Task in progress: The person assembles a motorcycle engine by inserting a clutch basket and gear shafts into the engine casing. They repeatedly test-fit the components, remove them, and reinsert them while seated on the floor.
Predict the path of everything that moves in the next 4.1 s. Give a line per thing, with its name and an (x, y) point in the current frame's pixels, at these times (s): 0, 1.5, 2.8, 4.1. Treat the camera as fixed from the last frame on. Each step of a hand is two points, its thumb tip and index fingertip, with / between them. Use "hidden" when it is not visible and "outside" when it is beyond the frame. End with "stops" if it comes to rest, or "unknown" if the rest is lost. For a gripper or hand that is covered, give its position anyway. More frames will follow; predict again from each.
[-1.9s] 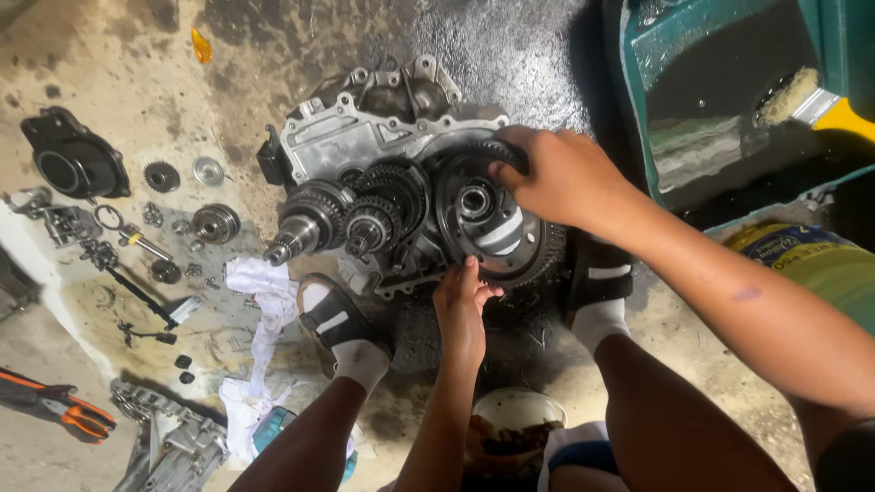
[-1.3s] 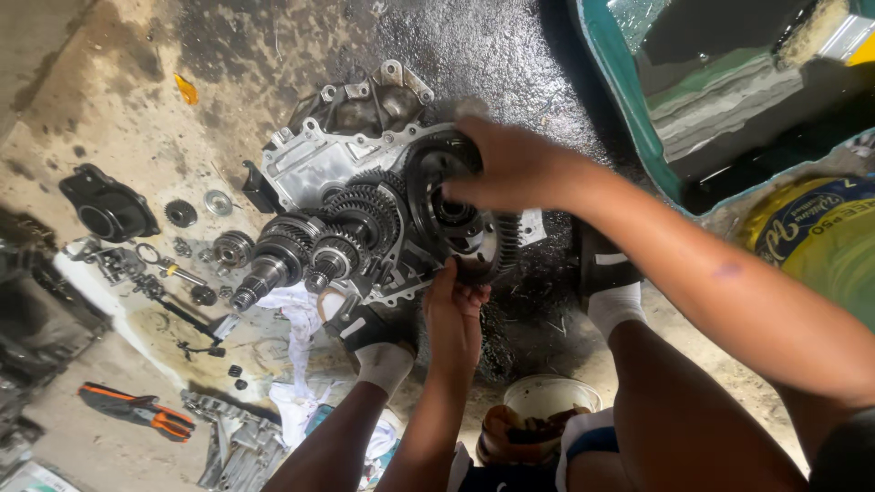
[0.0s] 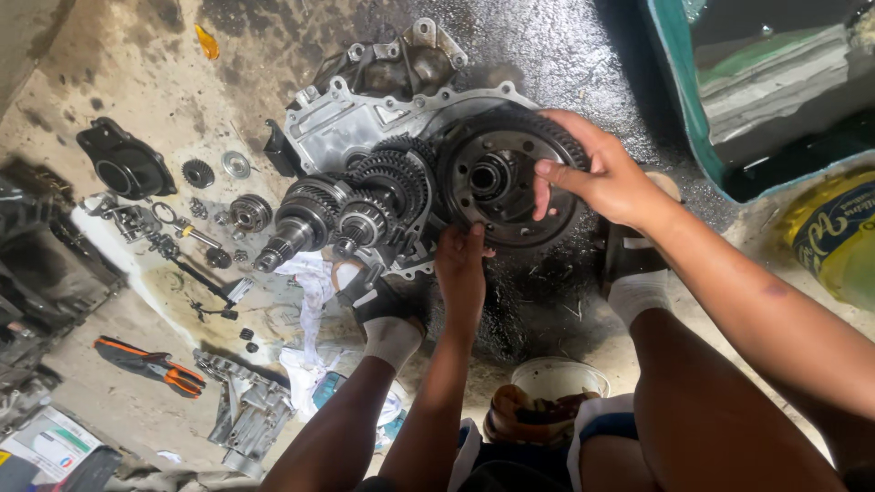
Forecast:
large steel ring gear: (513, 180) (505, 194) (472, 191) (477, 190)
left hand: (478, 227)/(478, 223) (492, 255)/(460, 231) (425, 270)/(407, 229) (411, 218)/(364, 164)
right hand: (537, 171)/(523, 128) (527, 174)/(542, 156) (486, 157)/(486, 101) (479, 163)/(467, 106)

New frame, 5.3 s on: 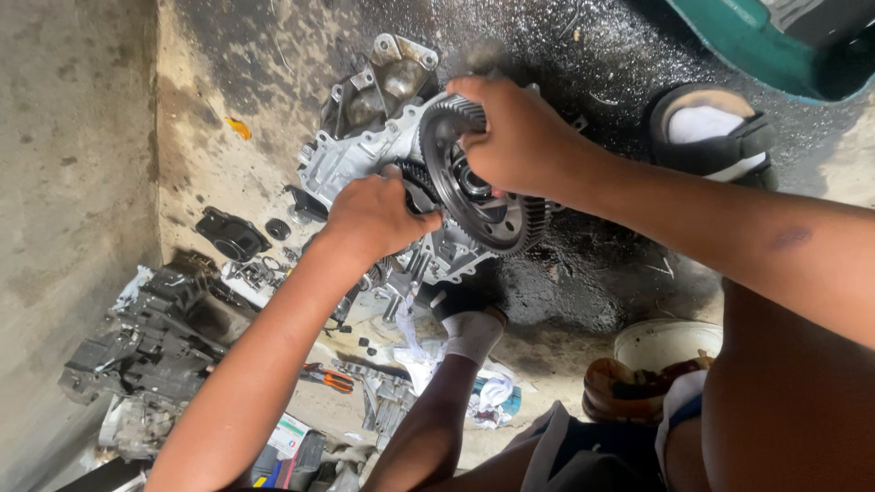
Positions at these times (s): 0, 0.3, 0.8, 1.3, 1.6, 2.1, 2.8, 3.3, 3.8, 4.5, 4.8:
large steel ring gear: (481, 175) (494, 192) (493, 178) (568, 100) (629, 104) (715, 121) (742, 180) (556, 176) (530, 148) (536, 133) (622, 121)
pair of gear shafts with shift fork: (383, 219) (386, 213) (394, 209) (391, 219) (378, 229) (377, 227) (377, 233) (347, 246) stops
left hand: (440, 221)/(386, 189) (443, 218)/(389, 188) (449, 216)/(394, 180) (442, 237)/(398, 158) (437, 244)/(393, 168) (429, 247)/(376, 168) (450, 223)/(423, 166) (528, 259)/(525, 243) (515, 193)/(512, 180) (529, 200)/(529, 190) (612, 196)/(602, 195)
right hand: (469, 146)/(447, 86) (500, 185)/(482, 121) (491, 167)/(471, 111) (592, 88)/outside (634, 105)/outside (705, 141)/(723, 28) (759, 194)/(748, 95) (573, 152)/(545, 92) (549, 152)/(542, 78) (568, 142)/(557, 97) (659, 138)/(644, 80)

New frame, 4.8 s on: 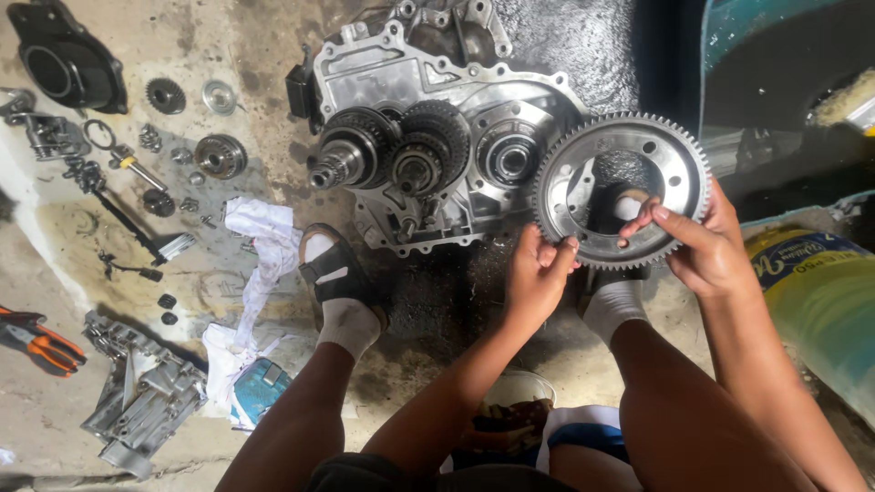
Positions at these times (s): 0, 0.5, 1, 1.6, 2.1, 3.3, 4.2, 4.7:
large steel ring gear: (621, 190) (628, 200) (566, 191) (544, 165) (539, 166) (536, 149) (515, 179) (508, 199)
left hand: (575, 242)/(563, 239) (567, 239)/(565, 229) (505, 215)/(507, 210) (482, 204)/(469, 193) (494, 209)/(476, 188) outside (362, 343)/(339, 302) (341, 154)/(374, 165)
right hand: (656, 209)/(657, 169) (657, 238)/(662, 202) (608, 224)/(596, 216) (573, 211)/(566, 187) (565, 220)/(557, 201) (553, 185)/(549, 165) (541, 184)/(526, 176) (520, 208)/(515, 208)

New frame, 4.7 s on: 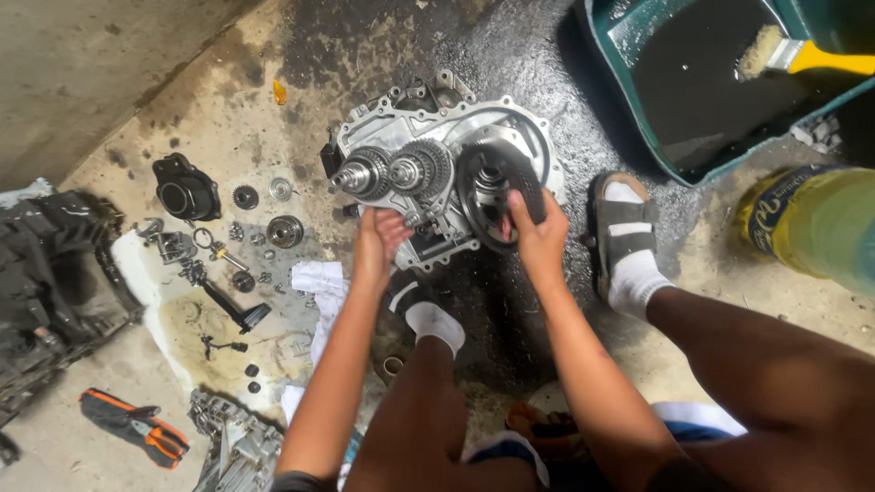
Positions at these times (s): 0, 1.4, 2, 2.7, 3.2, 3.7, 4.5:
large steel ring gear: (499, 195) (483, 194) (493, 204) (600, 193) (556, 309) (598, 356) (579, 344)
left hand: (370, 202)/(398, 208) (411, 214)/(434, 202) (424, 210)/(452, 206) (396, 231)/(406, 228) (253, 308)/(258, 301) outside outside
right hand: (509, 199)/(508, 203) (477, 185)/(490, 190) (504, 206)/(513, 198) (660, 186)/(628, 181) (559, 288)/(563, 286) (598, 324)/(594, 330) (585, 334)/(585, 331)

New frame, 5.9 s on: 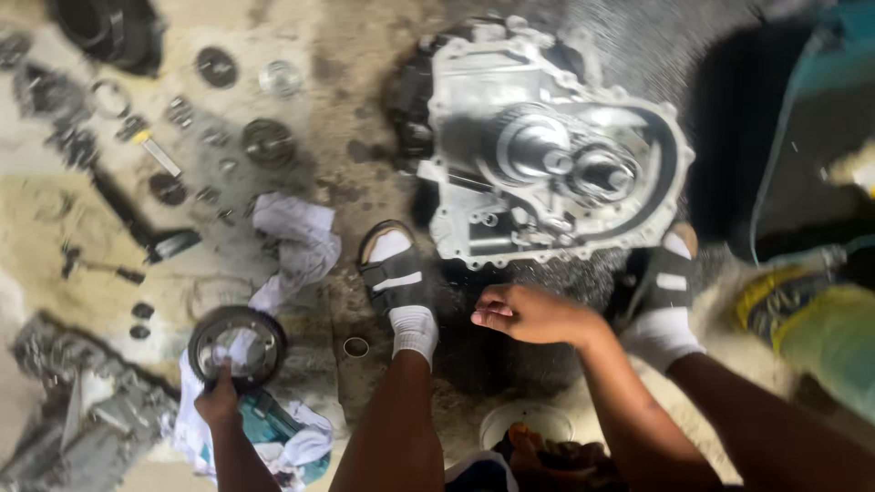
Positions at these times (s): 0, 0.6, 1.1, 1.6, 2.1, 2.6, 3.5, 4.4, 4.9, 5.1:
pair of gear shafts with shift fork: (561, 157) (561, 157) (462, 155) (450, 159) (455, 162) (446, 164) (463, 164) (566, 145) stops
left hand: (226, 340)/(227, 356) (190, 270)/(168, 267) (544, 183)/(494, 140) (498, 179)/(451, 136) (521, 187)/(462, 152) (510, 194)/(457, 153) (549, 150)/(549, 141) (554, 216)/(515, 87) (561, 177)/(549, 89) (558, 178)/(552, 90)
right hand: (474, 324)/(479, 320) (525, 206)/(519, 198) (502, 195)/(493, 184) (501, 198)/(495, 190) (488, 205)/(476, 191) (471, 207)/(469, 204) (507, 213)/(546, 173) (597, 153)/(635, 153) stops

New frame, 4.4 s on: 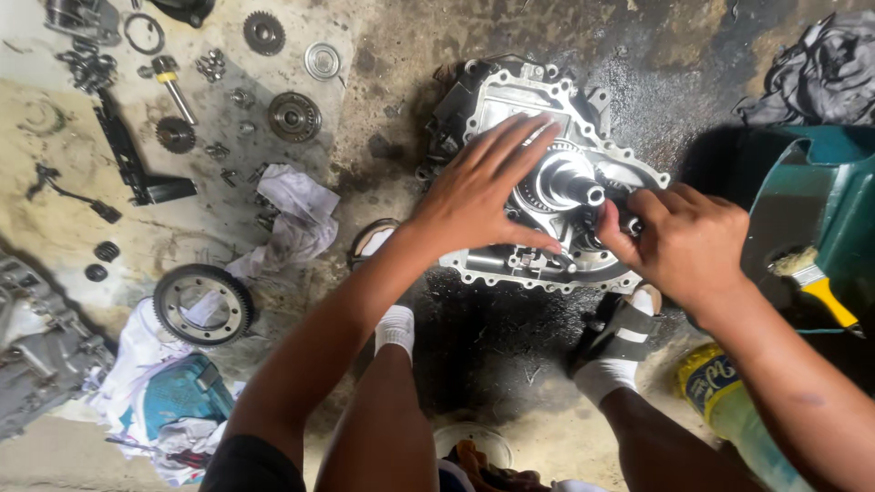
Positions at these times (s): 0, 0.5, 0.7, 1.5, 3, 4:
pair of gear shafts with shift fork: (581, 189) (586, 188) (582, 188) (613, 180) (603, 188) (608, 197)
left hand: (557, 249)/(553, 128) (571, 215)/(578, 137) (568, 215)/(581, 138) (610, 202)/(621, 121) (572, 139)/(589, 134) (576, 148)/(590, 148)
right hand: (607, 201)/(638, 209) (612, 203)/(637, 215) (609, 204)/(636, 212) (655, 186)/(678, 204) (624, 183)/(586, 169) (621, 194)/(588, 185)

